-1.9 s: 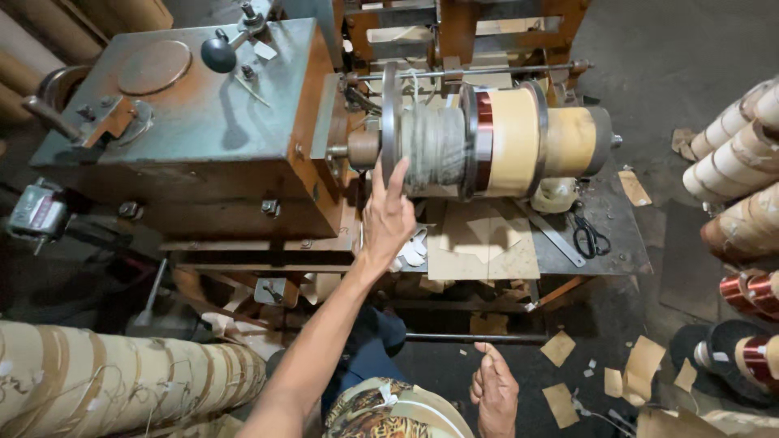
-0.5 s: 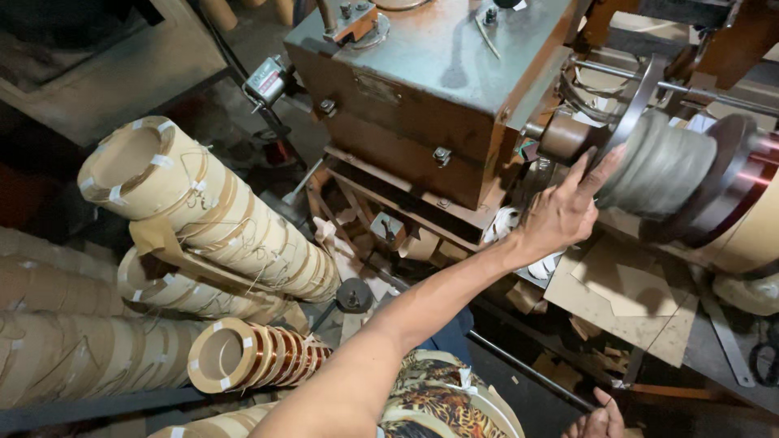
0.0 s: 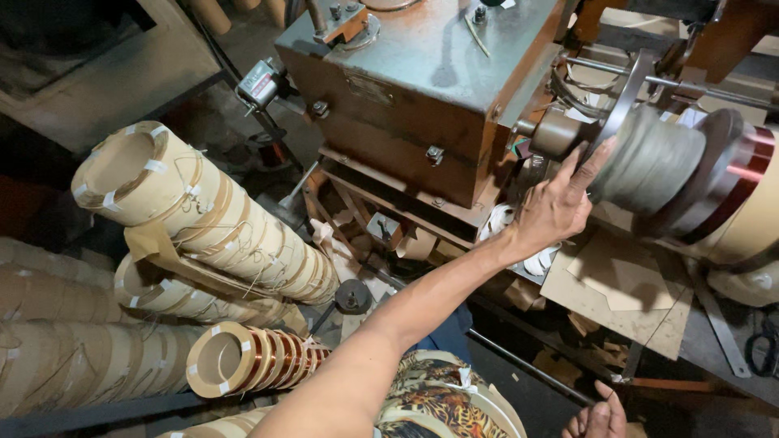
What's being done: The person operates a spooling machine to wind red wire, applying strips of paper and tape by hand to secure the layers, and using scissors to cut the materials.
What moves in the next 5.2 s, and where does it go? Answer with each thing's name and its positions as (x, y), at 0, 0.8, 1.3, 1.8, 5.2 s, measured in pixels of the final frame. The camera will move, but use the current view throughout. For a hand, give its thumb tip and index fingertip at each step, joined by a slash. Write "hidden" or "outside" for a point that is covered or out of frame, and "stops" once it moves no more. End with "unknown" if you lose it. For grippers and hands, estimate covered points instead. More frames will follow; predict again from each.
left hand: (579, 196)/(607, 142) (557, 190)/(587, 140) (568, 194)/(604, 143) (567, 195)/(600, 144) unknown
right hand: (603, 404)/(598, 387) (583, 400)/(574, 377) (591, 406)/(583, 382) (593, 411)/(586, 386) (645, 358)/(640, 347)

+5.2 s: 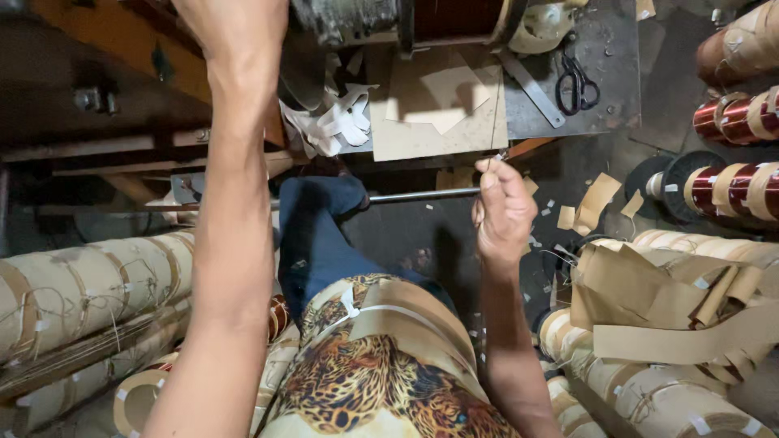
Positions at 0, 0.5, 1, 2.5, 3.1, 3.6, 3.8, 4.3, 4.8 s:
right hand: (489, 176)/(482, 165) (495, 161)/(482, 141) outside outside (507, 281)/(511, 281) (600, 270)/(613, 271) (620, 269)/(632, 269) (627, 255)/(633, 253) (618, 257)/(656, 269)

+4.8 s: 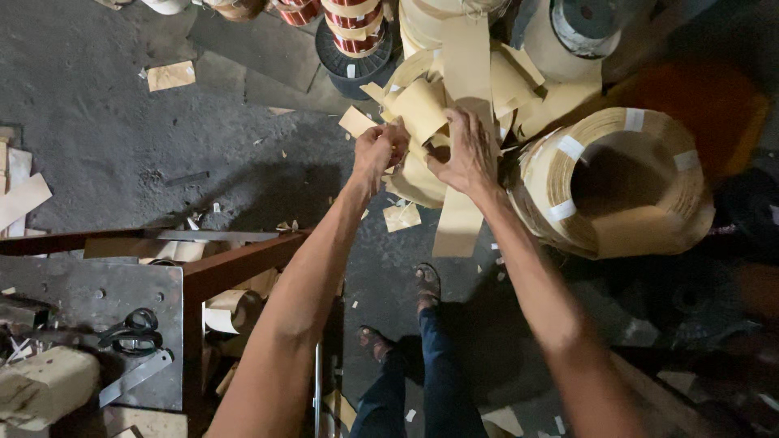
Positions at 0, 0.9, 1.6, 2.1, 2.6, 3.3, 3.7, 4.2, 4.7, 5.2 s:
yellow-tan paper strip: (420, 116) (428, 146) (365, 327) (383, 265) (449, 394) outside outside outside outside outside
left hand: (393, 119)/(397, 132) (408, 114)/(406, 122) (404, 120)/(397, 125) (291, 307)/(286, 293) outside outside outside outside outside outside
right hand: (431, 156)/(449, 112) (413, 190)/(410, 183) (387, 365)/(379, 362) (405, 269)/(393, 263) (447, 355)/(448, 345) (312, 437)/(308, 418) outside outside outside outside

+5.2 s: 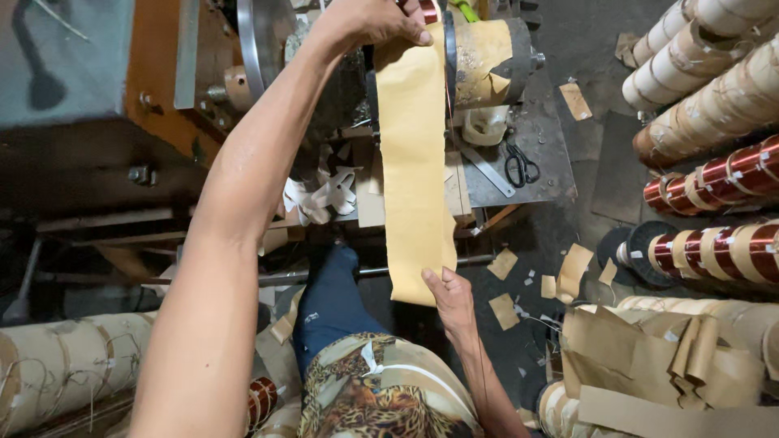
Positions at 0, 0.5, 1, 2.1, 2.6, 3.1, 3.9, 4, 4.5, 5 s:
yellow-tan paper strip: (414, 164) (402, 164) (406, 168) (423, 135) (409, 134) (418, 146) (418, 154) (417, 150) (417, 149) (410, 140)
thin red wire: (480, 353) (448, 191) (450, 166) hidden hidden (449, 178) (446, 131) (448, 127) (446, 132) (448, 126)
left hand: (428, 41)/(416, 34) (413, 66)/(411, 65) (410, 91)/(422, 56) (416, 46)/(388, 0) (410, 45)/outside (417, 48)/outside (427, 64)/(428, 36) (434, 69)/(439, 43) (440, 78)/(446, 60) (426, 56)/(432, 43)
right hand: (426, 272)/(417, 266) (466, 224)/(451, 207) (475, 224)/(463, 202) (476, 146)/(486, 129) (471, 142)/(482, 117) (498, 88)/(492, 58) (457, 192)/(454, 170) (451, 202)/(452, 177) (448, 193)/(448, 169) (456, 189)/(450, 163)

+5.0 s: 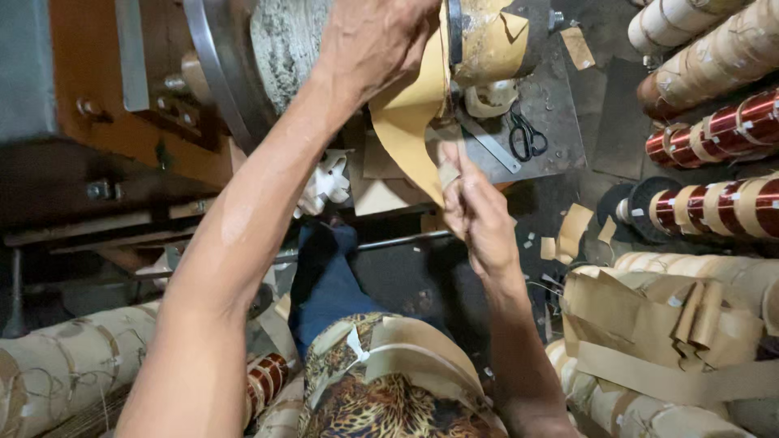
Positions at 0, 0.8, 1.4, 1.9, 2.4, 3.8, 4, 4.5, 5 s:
winding spool with red coil and metal flange: (389, 43) (389, 43) (389, 43) (393, 49) (397, 56) (374, 73) stops
yellow-tan paper strip: (404, 124) (414, 130) (408, 123) (411, 127) (415, 132) (396, 124) (398, 114) (393, 96) (392, 100)
thin red wire: (448, 116) (447, 190) (459, 183) (459, 198) (456, 201) (435, 197) (436, 197) (433, 196) (430, 207)
right hand: (459, 181)/(451, 147) (422, 194)/(422, 191) (476, 304)/(469, 275) (470, 315)/(469, 293) (468, 304)/(466, 279) (439, 281)/(441, 254) (439, 290)/(440, 262) (436, 290)/(438, 264) (436, 294)/(436, 268)

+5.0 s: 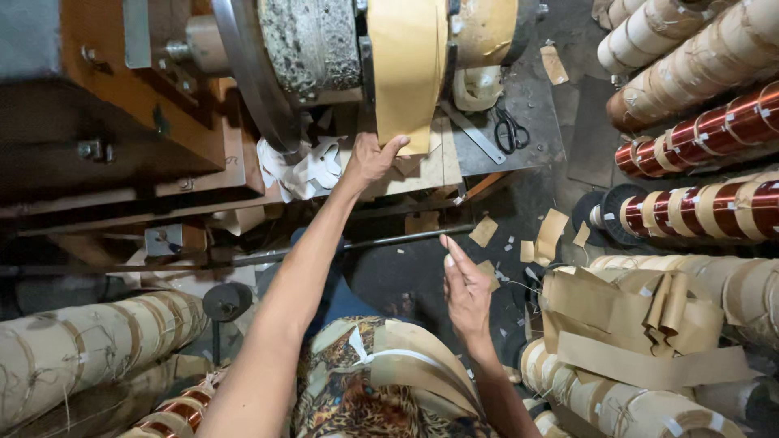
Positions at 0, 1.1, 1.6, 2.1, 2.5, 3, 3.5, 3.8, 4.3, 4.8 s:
winding spool with red coil and metal flange: (397, 43) (406, 32) (397, 26) (401, 37) (398, 17) outside outside (393, 3) outside outside
yellow-tan paper strip: (405, 73) (437, 42) (435, 32) (434, 39) (428, 16) outside outside outside outside outside
thin red wire: (443, 176) (460, 169) (462, 161) (453, 156) (449, 163) (447, 145) (443, 145) (445, 150) hidden hidden
left hand: (405, 138)/(405, 136) (392, 67)/outside (412, 56)/(375, 5) (389, 45)/outside (392, 44)/outside (401, 48)/outside (397, 33)/outside (414, 23)/outside outside outside
right hand: (448, 261)/(447, 237) (465, 256)/(460, 232) (470, 250)/(465, 227) (456, 223)/(454, 200) (454, 244)/(445, 231) (455, 230)/(453, 205) (452, 222)/(450, 198) (452, 221)/(451, 195) (466, 175)/(456, 157) (471, 167)/(458, 149)

